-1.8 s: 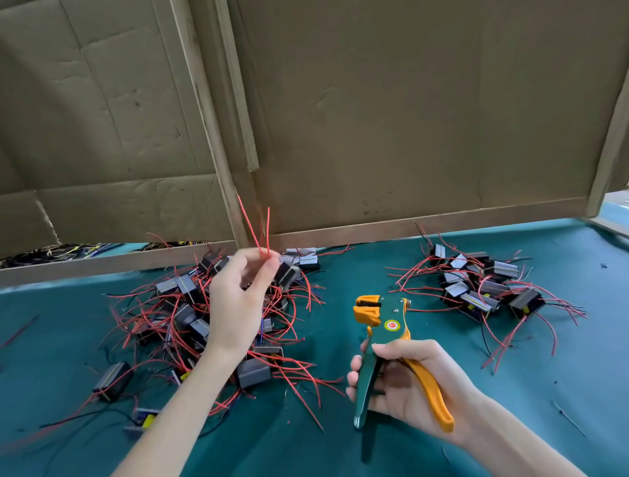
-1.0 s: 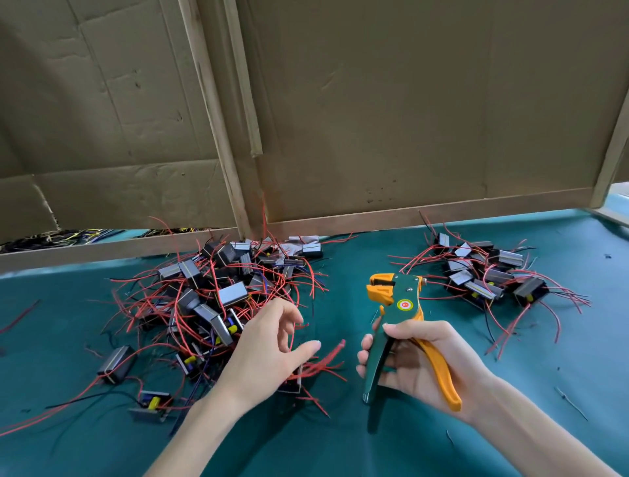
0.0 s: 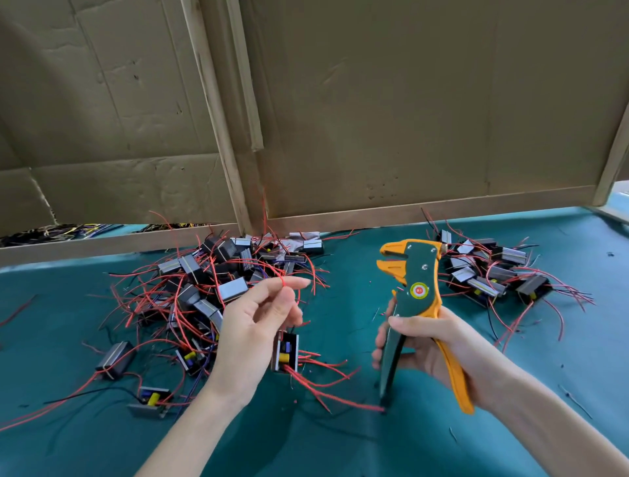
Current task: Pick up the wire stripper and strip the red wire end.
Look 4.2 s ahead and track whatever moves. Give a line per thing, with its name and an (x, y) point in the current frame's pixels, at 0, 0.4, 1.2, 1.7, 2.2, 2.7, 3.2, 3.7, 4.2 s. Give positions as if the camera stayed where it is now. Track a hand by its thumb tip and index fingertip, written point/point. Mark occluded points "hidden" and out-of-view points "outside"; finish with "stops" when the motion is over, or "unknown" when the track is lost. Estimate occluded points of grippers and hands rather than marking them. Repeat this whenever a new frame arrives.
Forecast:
green and orange wire stripper: (418, 305) (411, 316) (395, 352) (395, 356) (393, 365) (395, 336) (403, 330) (408, 323) (394, 352)
small grey module with red and black wires: (285, 351) (277, 344) (286, 353) (284, 358) (273, 360) hidden hidden hidden hidden
left hand: (292, 291)/(309, 283) (296, 294)/(300, 279) (321, 306)/(324, 311) (322, 309)/(323, 322) (319, 321)/(315, 335) (300, 307)/(302, 307) (329, 331)/(346, 342) (314, 298)/(317, 307) (319, 307)/(328, 314)
right hand: (387, 328)/(383, 322) (378, 344)/(377, 333) (366, 391)/(358, 374) (367, 396)/(359, 379) (352, 410)/(363, 402) (359, 382)/(349, 360) (373, 367)/(356, 352) (379, 363)/(369, 353) (353, 389)/(346, 384)

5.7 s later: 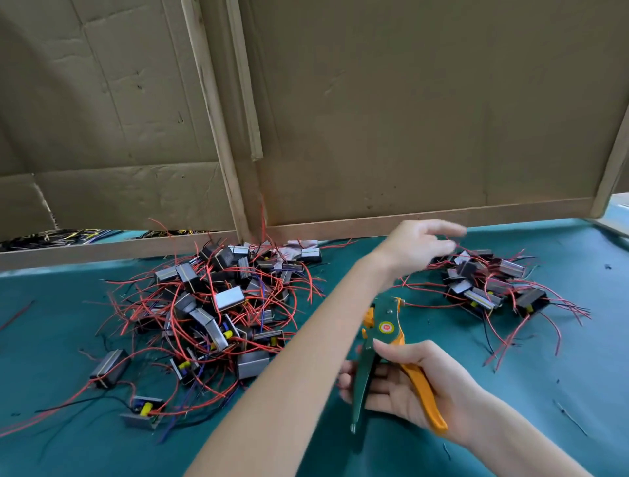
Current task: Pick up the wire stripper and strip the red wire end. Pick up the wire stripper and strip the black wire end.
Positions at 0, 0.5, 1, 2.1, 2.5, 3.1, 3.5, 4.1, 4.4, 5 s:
green and orange wire stripper: (385, 341) (382, 341) (386, 338) (402, 322) (399, 324) (391, 328) (394, 327) (381, 343) (376, 352) (377, 359)
small grey module with red and black wires: (468, 269) (440, 296) stops
small grey module with red and black wires: hidden hidden (290, 266) (273, 383) (280, 379) (293, 371) (286, 358) (276, 350) (280, 353) (276, 358)
left hand: (445, 249)/(460, 237) (292, 260)/(300, 260) (279, 240)/(280, 248) (279, 351)/(307, 355) (303, 365)/(302, 367) (317, 359)/(310, 357) (318, 365)/(311, 363) (294, 308)/(297, 298) (305, 316)/(310, 305) (308, 320)/(315, 318)
right hand: (369, 357)/(350, 359) (366, 355)/(351, 356) (368, 349)/(352, 359) (383, 333)/(368, 336) (381, 338)/(367, 335) (370, 355)/(359, 335) (375, 348)/(362, 332) (353, 377)/(345, 360) (351, 392)/(342, 369) (346, 403)/(343, 391)

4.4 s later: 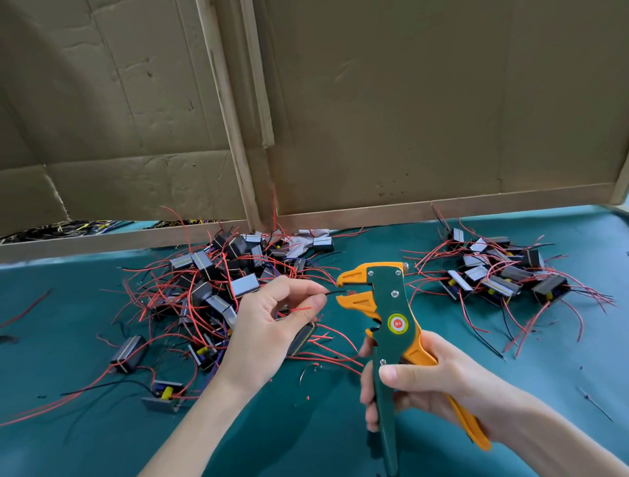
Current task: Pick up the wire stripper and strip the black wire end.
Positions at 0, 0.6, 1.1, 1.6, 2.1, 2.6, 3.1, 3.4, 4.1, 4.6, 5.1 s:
green and orange wire stripper: (397, 336) (399, 343) (408, 340) (411, 323) (412, 328) (407, 337) (406, 342) (409, 353) (425, 317) stops
small grey module with red and black wires: (301, 337) (296, 342) (311, 343) (318, 346) (314, 337) (306, 345) (306, 349) (300, 348) (492, 218) (485, 244) (485, 244)
left hand: (325, 300)/(329, 289) (328, 305)/(335, 302) (326, 316)/(322, 315) (350, 343)/(348, 341) (326, 301)/(341, 285) (330, 300)/(338, 292) (331, 306)/(341, 305) (334, 307)/(338, 309) (479, 207)/(466, 186) (302, 258)/(300, 256) (297, 257)/(299, 247)
right hand: (374, 375)/(361, 354) (369, 385)/(365, 374) (361, 387)/(377, 394) (385, 363)/(371, 350) (386, 372)/(376, 361) (385, 385)/(372, 375) (376, 387)/(369, 372) (359, 403)/(383, 399) (391, 342)/(384, 334) (390, 331)/(385, 331) (392, 333)/(385, 333)

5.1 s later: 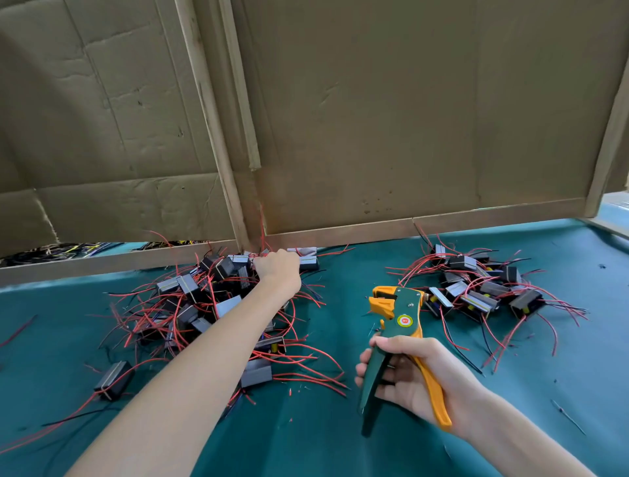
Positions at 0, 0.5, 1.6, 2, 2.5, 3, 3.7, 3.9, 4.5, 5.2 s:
small grey module with red and black wires: hidden (277, 293) (308, 305) (305, 316) (302, 326) (294, 326) (299, 318) (296, 315) (305, 320) (305, 326)
left hand: (285, 276)/(286, 267) (280, 230)/(277, 227) (321, 275)/(328, 290) (324, 283)/(334, 284) (339, 288)/(343, 296) (339, 299)/(340, 304) (319, 275)/(323, 290) (318, 271)/(325, 279) (338, 280)/(346, 285) (341, 284)/(348, 291)
right hand: (372, 353)/(366, 353) (372, 353)/(365, 352) (373, 347)/(368, 347) (362, 366)/(358, 356) (361, 374)/(358, 360) (360, 379)/(360, 368) (369, 350)/(368, 343) (367, 368)/(365, 353) (361, 383)/(362, 361) (363, 380)/(365, 364)

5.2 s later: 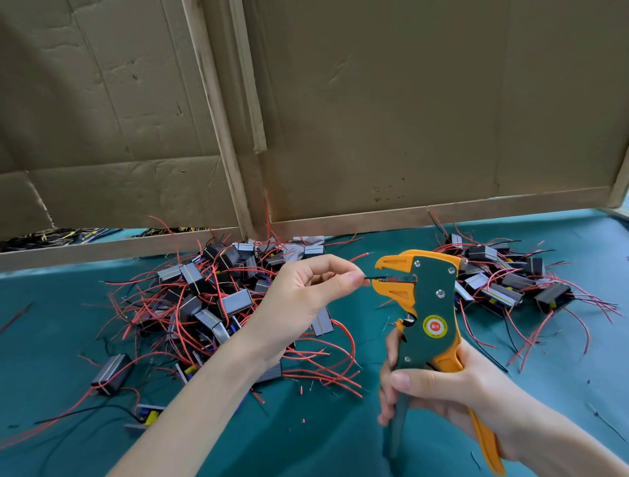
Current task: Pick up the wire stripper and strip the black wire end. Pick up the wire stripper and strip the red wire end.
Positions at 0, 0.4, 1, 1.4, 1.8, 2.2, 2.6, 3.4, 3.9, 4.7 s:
green and orange wire stripper: (433, 340) (436, 344) (427, 331) (423, 331) (425, 330) (424, 332) (421, 333) (428, 343) (428, 348) (429, 339)
small grey module with red and black wires: (321, 321) (318, 324) (458, 216) (481, 265) stops
small grey module with red and black wires: (313, 251) (313, 251) (313, 251) (322, 241) (330, 231) (337, 220) (317, 271) (326, 313) (328, 315) (333, 323)
left hand: (360, 274)/(368, 283) (359, 287)/(366, 291) (449, 199)/(452, 187) (323, 249)/(321, 234) (317, 240)/(319, 229) (303, 223)/(320, 217) (309, 245)/(298, 232) (360, 285)/(364, 291) (366, 285)/(367, 291) (360, 286)/(358, 295)
right hand: (388, 383)/(388, 364) (367, 375)/(413, 386) (390, 362)/(379, 346) (387, 369)/(379, 352) (389, 363)/(383, 350) (387, 368)/(379, 353) (383, 370)/(377, 352) (383, 389)/(384, 369) (384, 392)/(386, 373) (380, 370)/(400, 379)

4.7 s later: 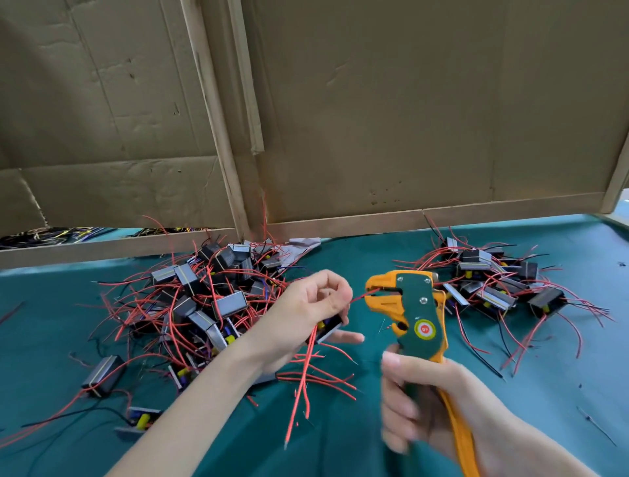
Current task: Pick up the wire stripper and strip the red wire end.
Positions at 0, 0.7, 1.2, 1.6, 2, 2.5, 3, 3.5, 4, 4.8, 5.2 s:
green and orange wire stripper: (424, 342) (427, 340) (427, 338) (425, 340) (426, 338) (426, 337) (427, 350) (425, 351) (419, 358) (422, 341) (433, 340)
small grey module with red and black wires: (327, 327) (318, 310) (313, 312) (320, 324) (325, 330) (322, 322) (309, 309) (304, 317) (304, 325) (310, 303) hidden
left hand: (355, 289)/(353, 298) (341, 274)/(339, 276) (341, 278)/(344, 275) (340, 282)/(339, 287) (340, 291)/(338, 298) (338, 290)/(339, 289) (346, 274)/(349, 279) (355, 285)/(350, 291) (352, 297)/(350, 304) (336, 267)/(339, 276) unknown
right hand: (374, 374)/(394, 382) (382, 382)/(382, 365) (387, 384)/(385, 364) (372, 383)/(379, 368) (375, 380)/(380, 371) (386, 378)/(385, 364) (382, 389)/(383, 376) (382, 391)/(382, 378) (378, 409)/(377, 396) (384, 380)/(373, 361) (398, 382)/(364, 354)

